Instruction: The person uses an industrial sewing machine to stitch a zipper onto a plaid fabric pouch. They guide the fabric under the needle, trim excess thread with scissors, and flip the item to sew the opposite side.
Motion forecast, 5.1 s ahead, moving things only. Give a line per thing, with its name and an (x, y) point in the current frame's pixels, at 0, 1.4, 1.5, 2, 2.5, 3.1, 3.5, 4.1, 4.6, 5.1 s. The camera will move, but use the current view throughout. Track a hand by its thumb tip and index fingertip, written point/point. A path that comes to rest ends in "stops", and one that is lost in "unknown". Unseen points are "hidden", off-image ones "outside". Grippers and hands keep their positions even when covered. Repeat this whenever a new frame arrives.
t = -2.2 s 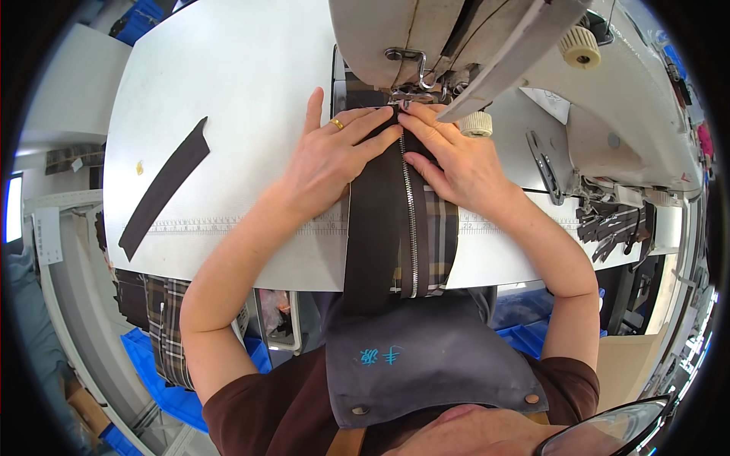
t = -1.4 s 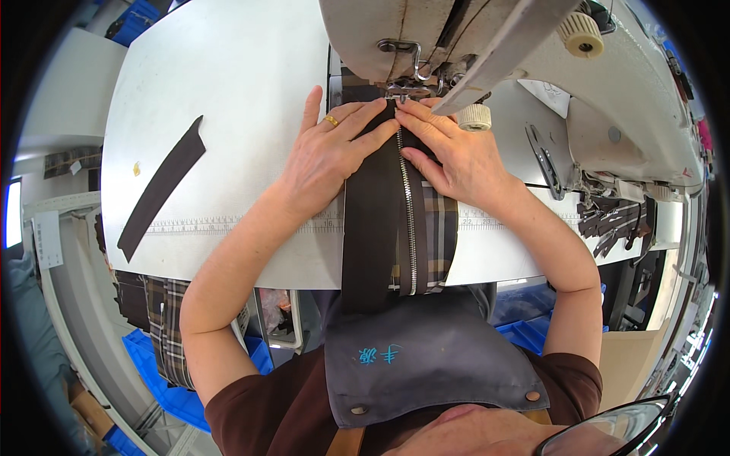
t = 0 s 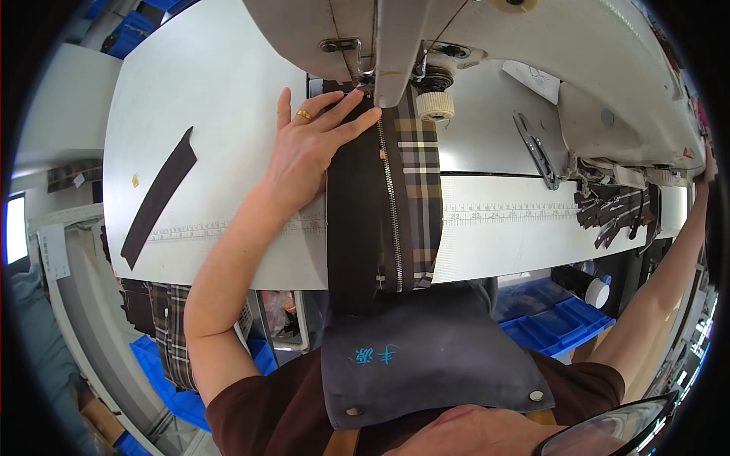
plaid fabric panel: (415, 177) (417, 178) (420, 178) (421, 173) (419, 187) (426, 196) (422, 194) (432, 192) stops
brown zipper with metal teeth: (390, 188) (394, 190) (394, 192) (396, 189) (395, 189) (399, 192) (396, 202) (415, 213) (408, 211) (407, 212)
dark brown fabric strip: (354, 199) (358, 202) (357, 203) (360, 202) (361, 203) (363, 207) (359, 203) (359, 204) (359, 205) (361, 214)
left hand: (355, 150)/(379, 111) (350, 147)/(380, 113) (349, 144)/(382, 112) (343, 142)/(379, 115) (341, 143)/(379, 120) (352, 266)/(371, 242) (362, 262)/(370, 237) (361, 263)/(370, 238) (357, 259)/(371, 238) (365, 271)/(373, 257)

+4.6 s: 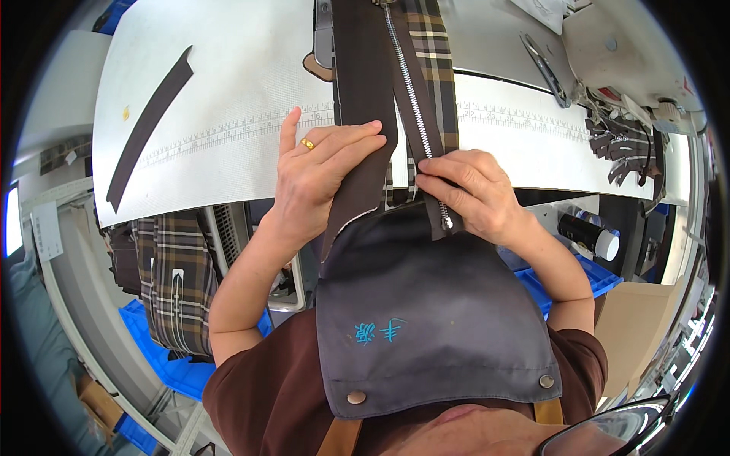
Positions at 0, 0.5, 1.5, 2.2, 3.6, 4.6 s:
plaid fabric panel: (438, 97) (443, 96) (443, 108) (436, 107) (431, 75) (427, 60)
brown zipper with metal teeth: (417, 114) (417, 113) (413, 119) (403, 124) (400, 96) (393, 63)
dark brown fabric strip: (365, 103) (367, 112) (367, 118) (371, 124) (371, 103) (365, 88)
left hand: (362, 165)/(378, 138) (370, 178)/(380, 158) (355, 183)/(382, 155) (364, 183)/(385, 156) (370, 70)/(366, 44) (366, 72)/(373, 38)
right hand: (441, 197)/(422, 175) (409, 206)/(400, 179) (437, 213)/(425, 196) (419, 219)/(410, 203) (431, 204)/(405, 181) (417, 148)/(398, 111)

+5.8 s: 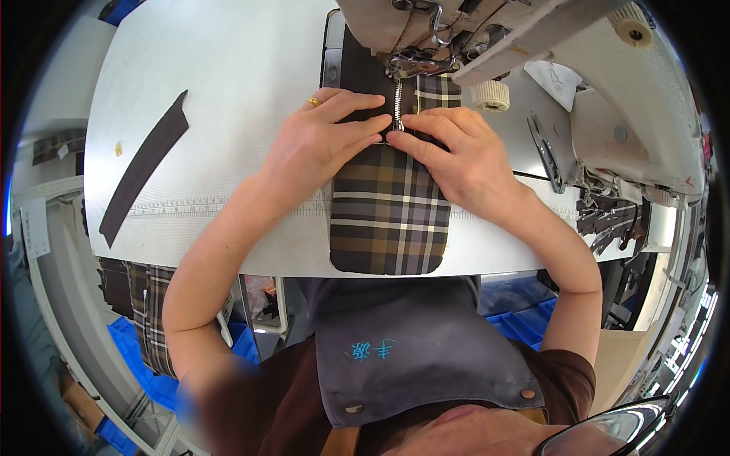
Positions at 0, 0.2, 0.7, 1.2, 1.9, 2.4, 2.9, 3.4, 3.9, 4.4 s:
plaid fabric panel: (390, 182) (390, 181) (395, 162) (395, 156) (396, 161) (395, 164) (389, 164) (373, 161) (370, 148) (370, 146)
brown zipper with metal teeth: (397, 97) (398, 99) (399, 85) (400, 89) (402, 88) (391, 83) (392, 87) (399, 85) stops
dark brown fabric strip: (365, 78) (366, 76) (361, 52) (362, 54) (364, 54) (361, 57) (360, 50) stops
left hand: (372, 139)/(386, 115) (375, 142)/(388, 117) (376, 107)/(389, 89) (377, 104)/(390, 88) (375, 103)/(388, 88) (376, 107)/(383, 90) (379, 93)/(384, 85) (379, 85)/(380, 77) stops
right hand: (427, 156)/(399, 133) (427, 160)/(398, 135) (425, 123)/(397, 102) (446, 107)/(429, 93) (421, 96)/(411, 82) (399, 106)/(405, 98) (402, 100)/(400, 88) (408, 165)/(406, 143) (398, 174)/(395, 158) (400, 182)/(398, 167)

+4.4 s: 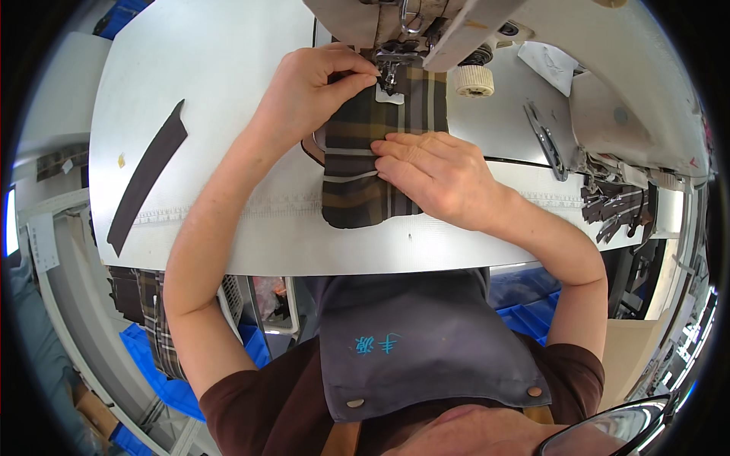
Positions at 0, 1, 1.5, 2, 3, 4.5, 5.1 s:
plaid fabric panel: (365, 142) (359, 165) (384, 158) (380, 146) (382, 135) (340, 76) (309, 161)
brown zipper with metal teeth: (389, 80) (390, 81) (390, 80) (387, 72) hidden (199, 71) (335, 184)
dark brown fabric strip: (348, 48) (347, 50) (351, 58) (349, 49) (345, 45) (209, 103) (371, 186)
left hand: (366, 81)/(369, 74) (361, 97)/(373, 89) (352, 106)/(375, 92) (354, 91)/(375, 83) (350, 83)/(372, 74) (154, 112)/(161, 91) (336, 287)/(367, 233)
right hand: (397, 177)/(393, 162) (392, 165)/(380, 131) (422, 110)/(389, 93) (422, 105)/(389, 85) (422, 98)/(389, 78) (424, 88)/(433, 63) (422, 126)/(421, 92)

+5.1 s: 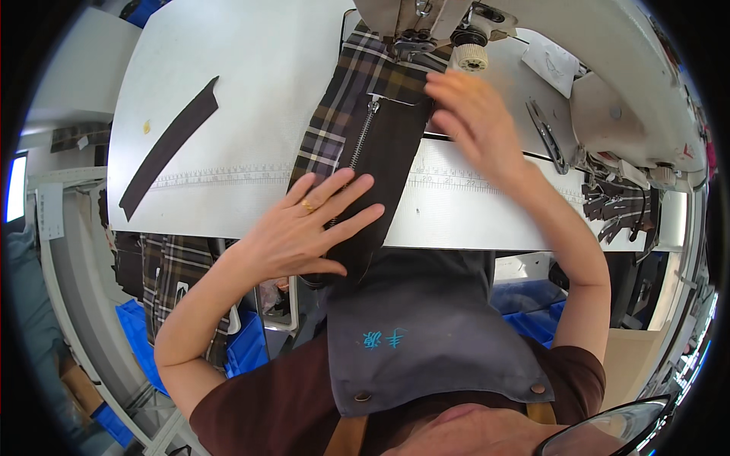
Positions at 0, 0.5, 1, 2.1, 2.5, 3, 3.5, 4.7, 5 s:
plaid fabric panel: (331, 137) (365, 149) (369, 135) (374, 154) (371, 155) (374, 155) (372, 160) (380, 155) (382, 143)
brown zipper with metal teeth: (352, 163) (399, 179) (404, 181) (415, 165) (413, 164) (415, 165) (410, 162) (417, 163) (418, 165)
dark brown fabric strip: (386, 165) (433, 198) (431, 194) (439, 171) (436, 170) (439, 170) (437, 172) (439, 173) (442, 173)
left hand: (342, 266)/(379, 210) (408, 256)/(438, 202) (384, 217)/(400, 178) (385, 107)/(391, 87) (384, 103)/(389, 82) (389, 108)/(393, 88) (386, 111)/(389, 95) (363, 105)/(365, 91) (206, 166)/(202, 146)
right hand: (435, 115)/(435, 85) (412, 153)/(399, 143) (420, 155)/(414, 145) (425, 109)/(424, 98) (422, 99)/(421, 90) (433, 109)/(425, 95) (421, 116)/(421, 98) (423, 121)/(413, 93) (421, 120)/(412, 94)

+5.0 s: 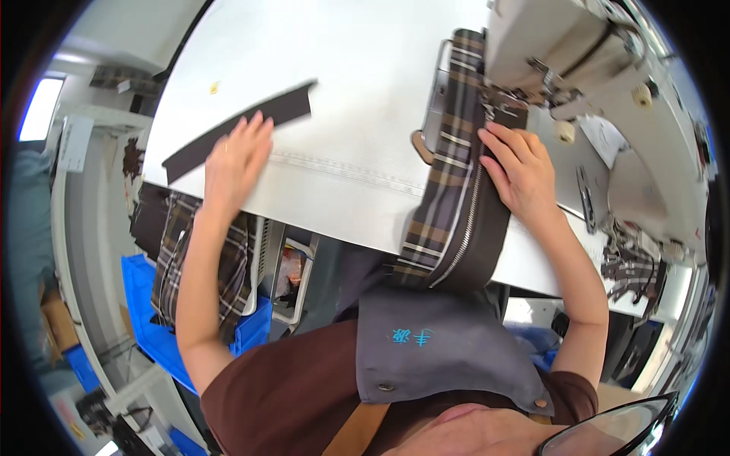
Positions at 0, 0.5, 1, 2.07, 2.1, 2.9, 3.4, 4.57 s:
plaid fabric panel: (447, 171) (437, 176) (438, 177) (427, 247) (428, 246) (425, 254) stops
dark brown fabric strip: (234, 127) (312, 210) (331, 232) (420, 190) stops
left hand: (271, 146)/(271, 125) (314, 245)/(331, 197) (322, 219)/(348, 194) (445, 132)/(473, 120) (444, 131)/(473, 120) (437, 149)/(478, 131) (424, 139)/(475, 129) (441, 143)/(477, 127)
right hand: (485, 160)/(485, 135) (480, 158)/(483, 136) (479, 158)/(482, 134) (476, 165)/(485, 141) (476, 165)/(485, 141) (495, 136)/(488, 122) (477, 155)/(491, 135) (470, 165)/(497, 115)

